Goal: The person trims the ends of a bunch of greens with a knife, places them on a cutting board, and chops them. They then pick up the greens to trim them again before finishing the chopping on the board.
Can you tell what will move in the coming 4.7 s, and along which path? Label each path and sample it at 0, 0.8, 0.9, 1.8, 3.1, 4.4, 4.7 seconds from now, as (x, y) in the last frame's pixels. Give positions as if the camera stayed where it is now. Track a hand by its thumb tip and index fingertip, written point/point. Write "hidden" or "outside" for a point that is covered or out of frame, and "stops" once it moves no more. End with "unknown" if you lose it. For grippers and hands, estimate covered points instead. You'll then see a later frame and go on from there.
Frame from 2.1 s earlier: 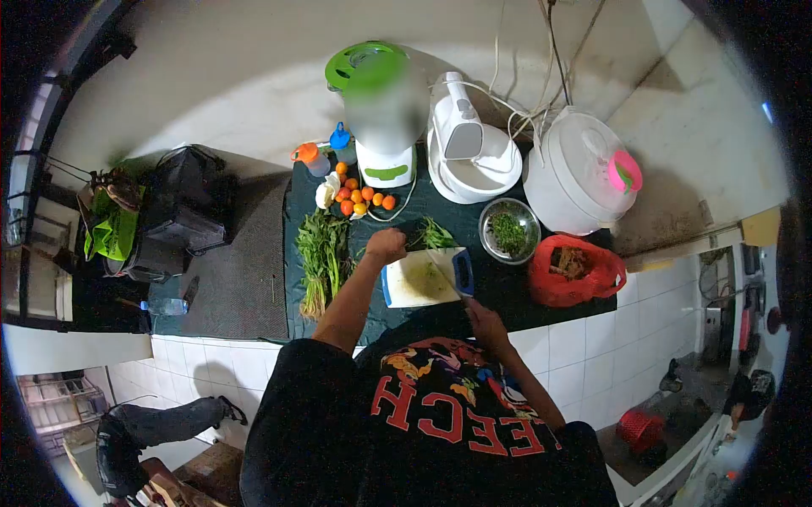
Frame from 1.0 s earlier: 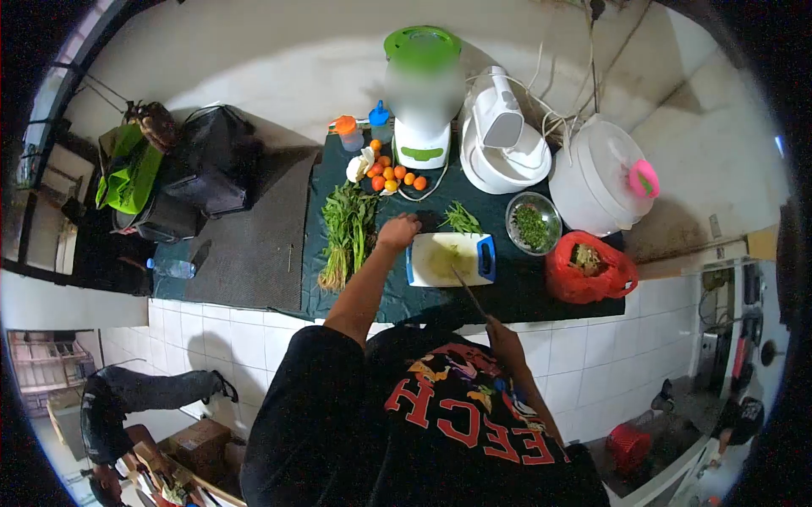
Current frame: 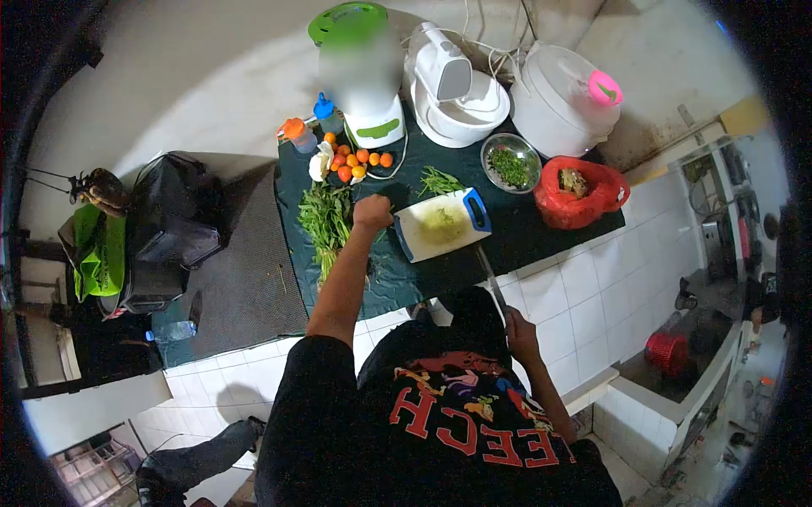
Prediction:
kitchen knife with lavender handle: (492, 281) (445, 241) (453, 235) (463, 241) (445, 226) (440, 220) (436, 219)
small bunch of green stems: hidden (408, 248) (411, 243) (436, 223) (434, 228) (431, 223) (427, 222)
left hand: (386, 213)/(382, 210) (410, 254)/(401, 248) (412, 249)/(405, 244) (437, 233)/(437, 230) (435, 238)/(436, 228) (432, 239)/(435, 225) (428, 233)/(429, 223)
right hand: (508, 312)/(507, 304) (459, 263)/(462, 254) (466, 258)/(469, 250) (480, 264)/(476, 250) (461, 250)/(458, 235) (450, 241)/(449, 226) (451, 241)/(450, 228)

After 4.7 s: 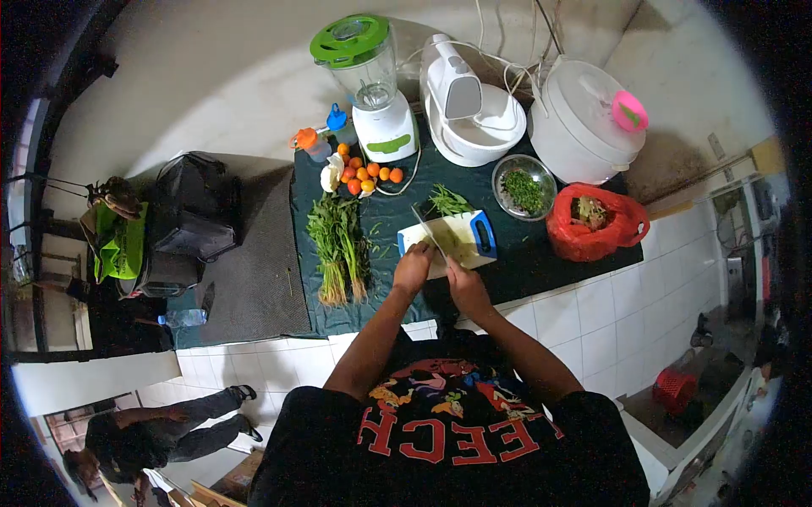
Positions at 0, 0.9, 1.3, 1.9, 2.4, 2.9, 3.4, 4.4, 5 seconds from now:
kitchen knife with lavender handle: (436, 242) (441, 245) (434, 238) (427, 227) (423, 226) (424, 231) (422, 230) (418, 228) (415, 227)
right hand: (448, 267)/(450, 253) (451, 273)/(453, 259) (445, 268)/(447, 255) (439, 256)/(441, 240) (436, 255)/(437, 239) (434, 257)/(436, 244) (434, 255)/(435, 243) (431, 251)/(433, 241) (429, 250)/(431, 240)

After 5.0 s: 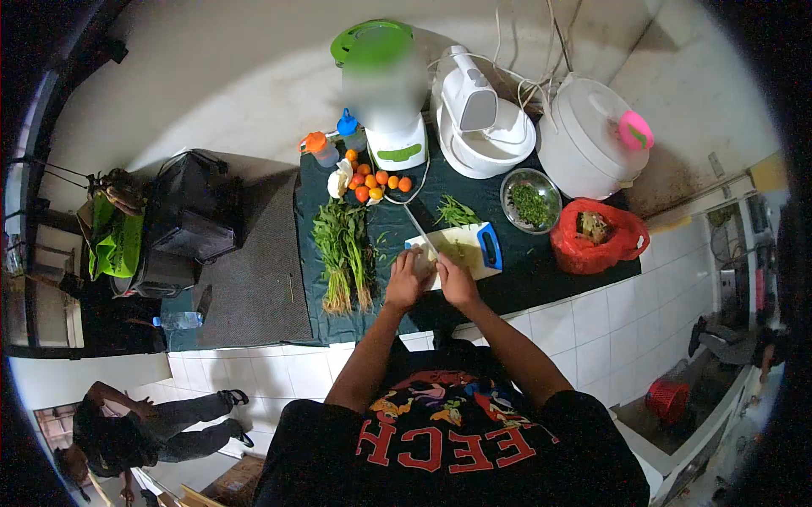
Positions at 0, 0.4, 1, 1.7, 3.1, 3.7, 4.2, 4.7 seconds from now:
kitchen knife with lavender handle: (425, 237) (423, 235) (457, 246) (454, 248) (465, 262) (468, 266) (530, 252) (530, 230)
small bunch of green stems: (422, 260) (423, 257) (439, 253) (459, 248) (454, 249) (454, 249) (454, 249) hidden
single thin green stalk: hidden hidden hidden hidden (461, 206) (457, 208) (460, 241) (508, 253)
left hand: (430, 272)/(429, 258) (430, 270)/(429, 255) (432, 263)/(434, 257) (445, 278)/(471, 257) (467, 219)/(471, 213) (456, 210)/(461, 202) (457, 238)/(457, 228) (502, 256)/(502, 244)
right hand: (438, 260)/(440, 251) (437, 258)/(438, 250) (470, 274)/(469, 263) (477, 275)/(480, 259) (480, 282)/(481, 273) (487, 290)/(486, 280) (554, 287)/(551, 275) (562, 277)/(530, 250)

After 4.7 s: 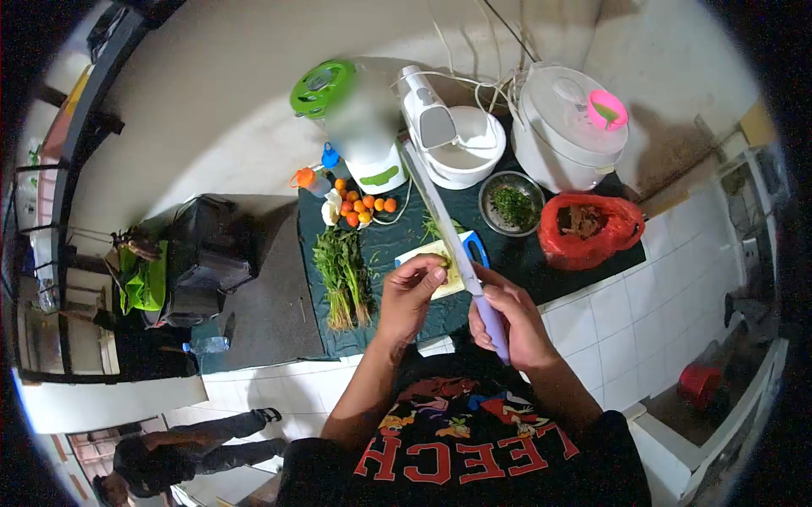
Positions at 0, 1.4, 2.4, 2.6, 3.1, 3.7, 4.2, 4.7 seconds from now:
kitchen knife with lavender handle: (453, 243) (397, 265) (394, 258) (399, 254) (399, 260) (405, 255) (408, 260) (416, 258)
single thin green stalk: (448, 266) (421, 286) (419, 279) (424, 278) (422, 282) (423, 286) (427, 295) (435, 294)
left hand: (440, 270)/(441, 258) (406, 294)/(412, 285) (405, 288)/(410, 282) (408, 287)/(411, 281) (405, 292)/(403, 273) (394, 288)/(394, 249) (397, 289)/(396, 256) (403, 288)/(405, 256)
right hand: (485, 285)/(463, 262) (431, 315)/(407, 292) (427, 310)/(407, 286) (433, 309)/(412, 287) (428, 314)/(410, 280) (430, 313)/(411, 285) (434, 324)/(415, 290) (439, 320)/(426, 291)

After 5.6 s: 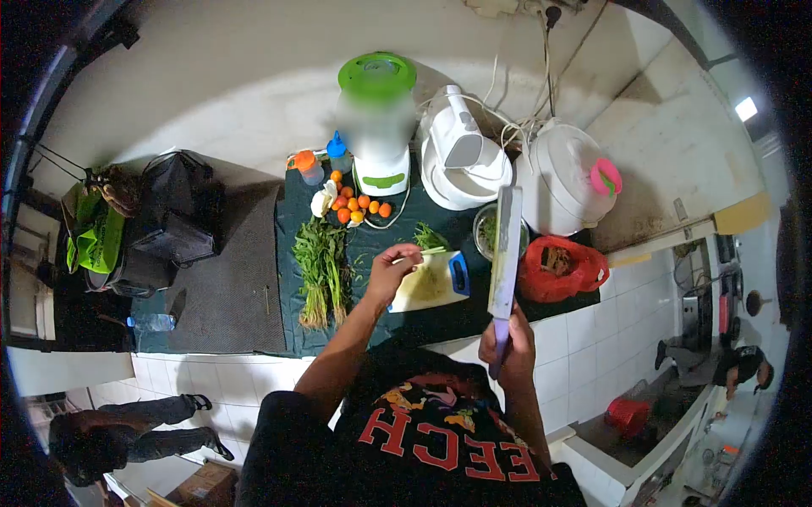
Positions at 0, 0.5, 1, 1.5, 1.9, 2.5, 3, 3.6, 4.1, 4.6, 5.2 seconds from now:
kitchen knife with lavender handle: (505, 273) (450, 309) (425, 297) (440, 304) (436, 311) (434, 307) (430, 303) (429, 293) stops
single thin green stalk: (428, 252) (412, 247) (404, 255) stops
left hand: (418, 254)/(417, 246) (406, 244)/(403, 240) (395, 274)/(396, 269) (405, 284)/(407, 278) (411, 276)/(409, 272) (414, 282)/(417, 276) stops
right hand: (516, 309)/(498, 291) (464, 334)/(460, 324) (435, 319)/(432, 313) (449, 327)/(446, 321) (441, 337)/(444, 328) (437, 333)/(442, 323) (434, 332)/(437, 319) (431, 321)/(433, 308) (425, 317)/(429, 303) (426, 310)/(429, 299) (427, 306)/(430, 297)

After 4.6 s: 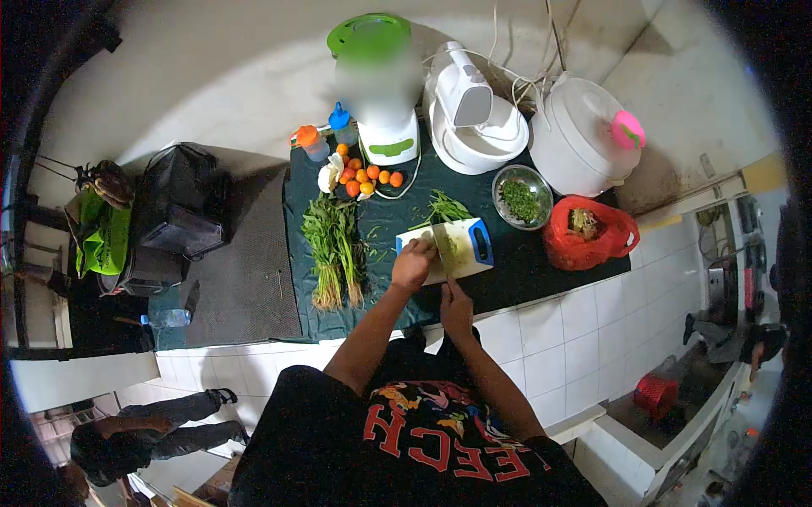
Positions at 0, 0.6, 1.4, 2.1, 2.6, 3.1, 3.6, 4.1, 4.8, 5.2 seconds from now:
kitchen knife with lavender handle: (445, 260) (447, 259) (440, 252) (437, 253) (435, 256) (435, 255) (433, 251) (430, 246) (432, 252) (429, 244)
right hand: (446, 283)/(449, 270) (447, 277)/(450, 268) (442, 271)/(445, 262) (442, 276)/(444, 264) (439, 277)/(442, 265) (437, 277)/(440, 266) (435, 271)/(439, 259) stops

